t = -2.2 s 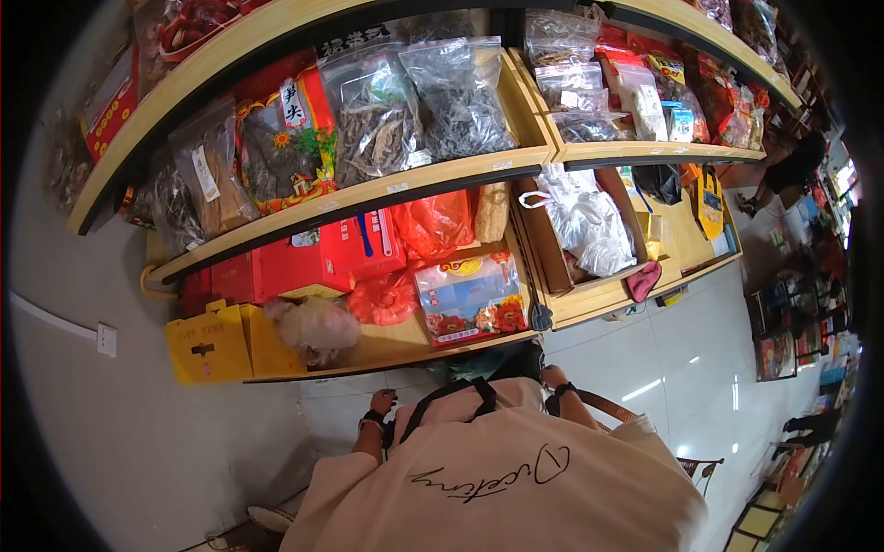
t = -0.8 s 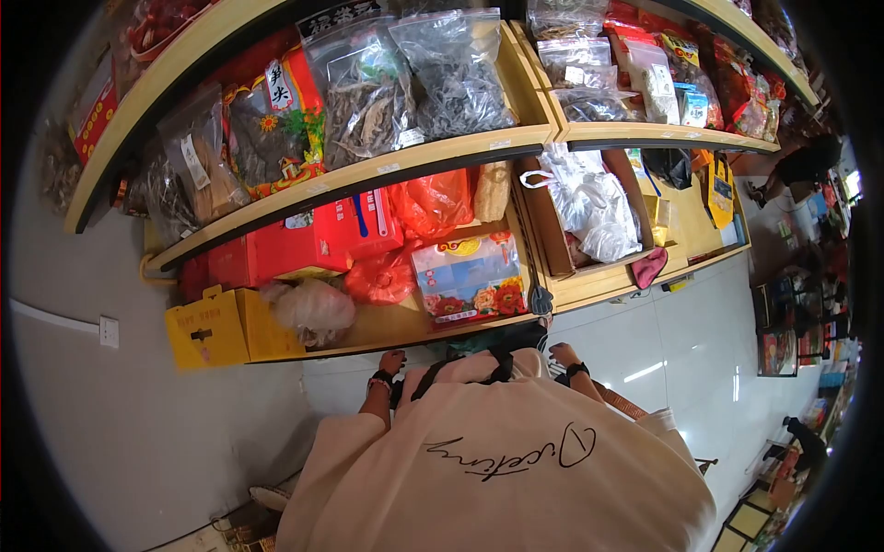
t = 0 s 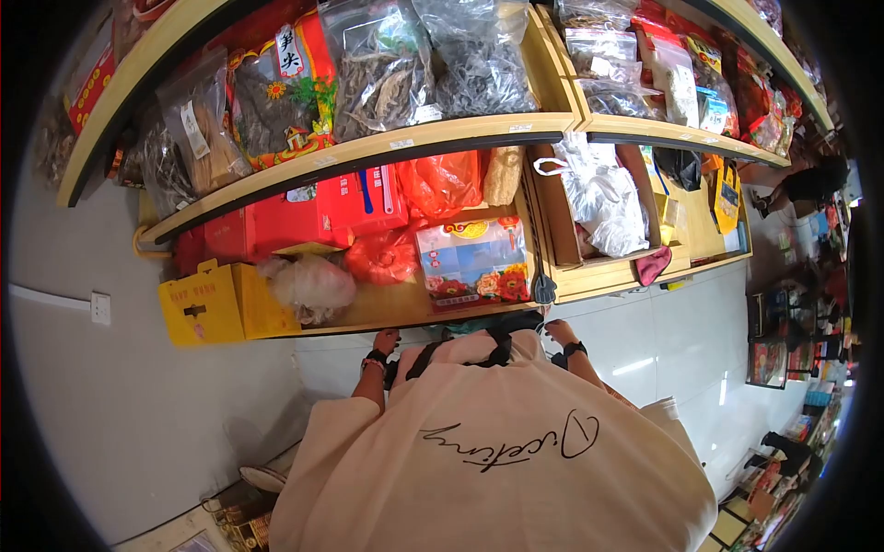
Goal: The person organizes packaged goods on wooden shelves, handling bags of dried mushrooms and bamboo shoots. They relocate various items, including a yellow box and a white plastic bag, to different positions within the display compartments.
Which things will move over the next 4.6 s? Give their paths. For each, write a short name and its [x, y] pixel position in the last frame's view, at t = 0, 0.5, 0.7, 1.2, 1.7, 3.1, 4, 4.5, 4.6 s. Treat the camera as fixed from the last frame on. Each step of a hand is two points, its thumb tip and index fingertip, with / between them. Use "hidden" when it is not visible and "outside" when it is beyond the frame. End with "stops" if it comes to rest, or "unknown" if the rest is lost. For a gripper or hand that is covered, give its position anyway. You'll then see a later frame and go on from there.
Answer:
left hand: [398, 330]/[399, 330] [396, 331]/[397, 331] [395, 331]/[396, 331] [394, 330]/[395, 329] [393, 330]/[394, 330] [457, 299]/[457, 298] [547, 97]/[548, 96] [541, 109]/[535, 109] [551, 106]/[544, 100]
right hand: [544, 326]/[544, 327] [541, 328]/[541, 331] [541, 330]/[539, 331] [553, 340]/[540, 335] [552, 337]/[537, 331] [573, 249]/[566, 239] [629, 242]/[622, 236] stops

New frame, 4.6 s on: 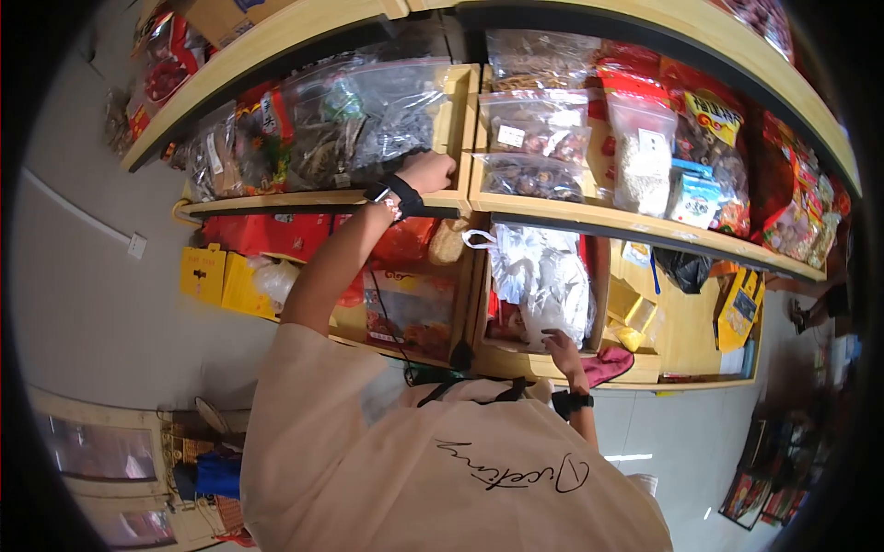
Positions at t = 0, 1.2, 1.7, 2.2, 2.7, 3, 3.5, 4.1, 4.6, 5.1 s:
clear bag of dried black fungus: [398, 121] [402, 127] [405, 89] [400, 91] [388, 101] [384, 105] stops
left hand: [447, 181]/[447, 174] [399, 121]/[382, 113] [384, 110]/[361, 76] [385, 150]/[373, 82] [382, 183]/[367, 134] [376, 287]/[366, 255] [349, 402]/[342, 398] [332, 399]/[332, 396] [324, 384]/[327, 384] [330, 383]/[332, 384]
right hand: [546, 340]/[544, 332] [498, 331]/[498, 325] [402, 169]/[405, 138] [392, 152]/[415, 122] [400, 159]/[417, 125] [399, 161]/[416, 126] [248, 380]/[243, 367] [443, 366]/[450, 365] [400, 373]/[409, 375] [412, 370]/[421, 371]

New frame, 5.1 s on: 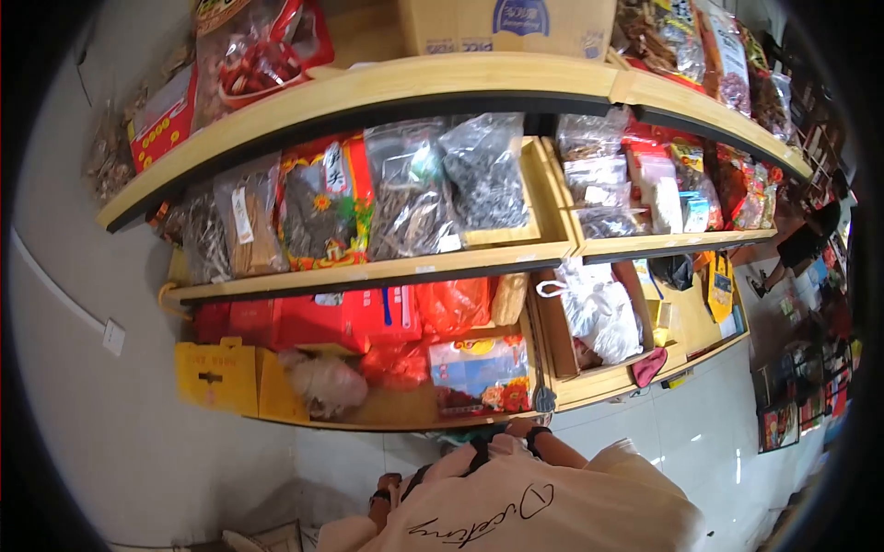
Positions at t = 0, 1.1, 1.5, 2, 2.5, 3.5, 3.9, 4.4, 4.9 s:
left hand: [399, 477]/[399, 478] [403, 474]/[403, 474] [402, 472]/[402, 472] [406, 477]/[402, 475] [406, 479]/[403, 479] [401, 476]/[401, 480] [434, 469]/[429, 471] [495, 410]/[490, 409] [533, 413]/[523, 414]
right hand: [503, 430]/[507, 429] [504, 423]/[508, 422] [524, 336]/[510, 343] [505, 435]/[509, 428] [511, 438]/[515, 437] [500, 421]/[499, 419] [513, 408]/[508, 404] [581, 344]/[578, 341] [589, 376]/[578, 367]

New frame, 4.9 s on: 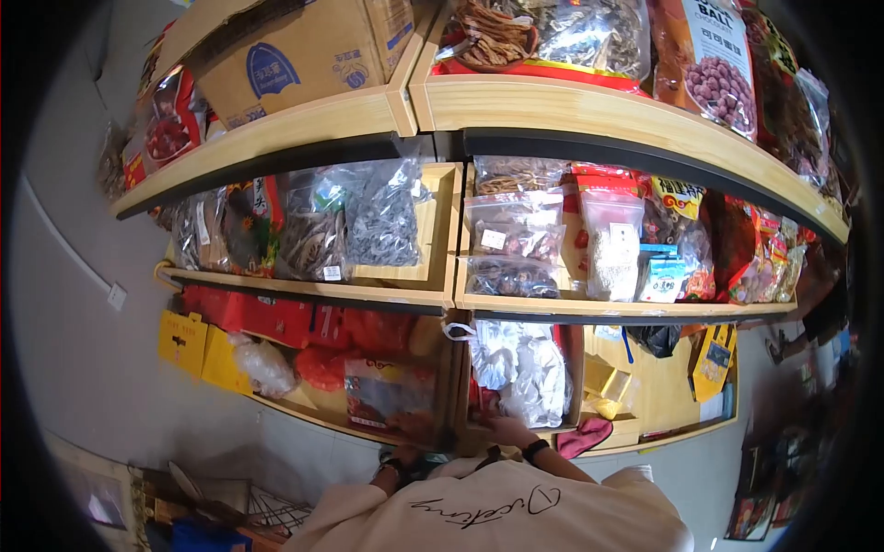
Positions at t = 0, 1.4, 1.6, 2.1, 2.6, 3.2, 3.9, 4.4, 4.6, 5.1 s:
left hand: [424, 448]/[420, 445] [425, 454]/[425, 448] [425, 452]/[424, 446] [473, 405]/[482, 377] [422, 440]/[422, 430] [427, 476]/[427, 466] stops

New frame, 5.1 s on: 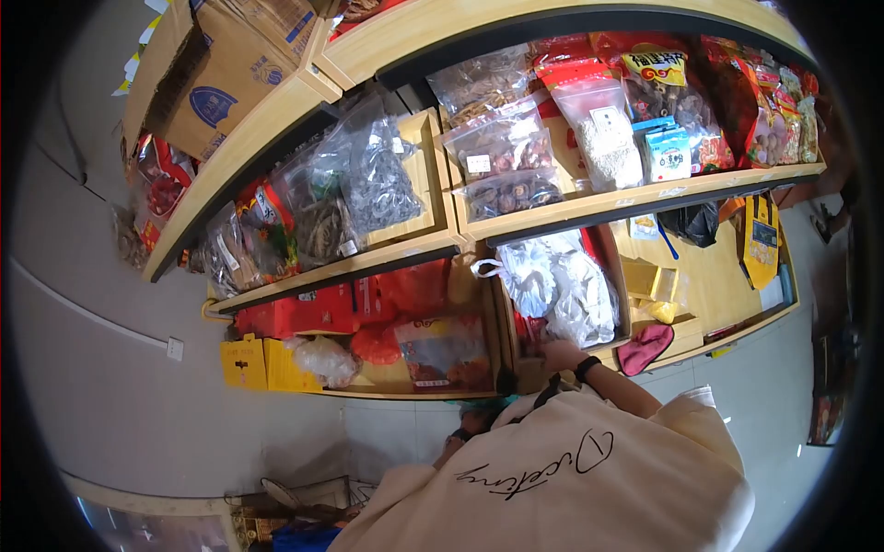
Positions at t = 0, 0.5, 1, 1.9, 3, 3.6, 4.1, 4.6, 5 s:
left hand: [490, 421]/[494, 413] [491, 419]/[495, 411] [490, 420]/[494, 412] [491, 419]/[495, 410] [495, 416]/[498, 407] [495, 419]/[499, 409] [492, 418]/[496, 411] [493, 416]/[493, 409] [466, 400]/[465, 398]

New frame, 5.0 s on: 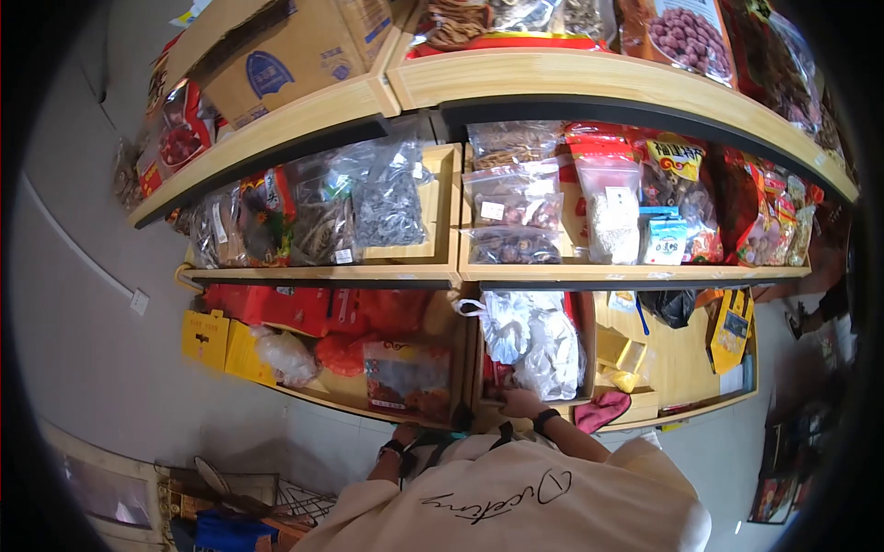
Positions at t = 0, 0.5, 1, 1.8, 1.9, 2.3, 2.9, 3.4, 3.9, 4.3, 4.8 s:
flat flower-printed packaging bag: [407, 378] [407, 378] [407, 378] [407, 378] [407, 378] [407, 378] [399, 377] [368, 401] [367, 412] [364, 408] [364, 402]
left hand: [420, 427]/[419, 425] [387, 419]/[387, 419] [343, 424]/[345, 425] [350, 437]/[354, 435] [347, 438]/[351, 436] [337, 450]/[341, 450] [329, 448]/[331, 446] [348, 407]/[348, 393] [339, 410]/[341, 405] [332, 406]/[333, 399] [326, 395]/[326, 388]
right hand: [501, 411]/[496, 394] [500, 410]/[499, 399] [489, 417]/[487, 399] [463, 469]/[465, 468] [467, 466]/[468, 466] [440, 435]/[442, 436] [409, 368]/[412, 352] [370, 407]/[377, 404] [370, 418]/[378, 413] [371, 416]/[383, 410] [390, 408]/[394, 404]

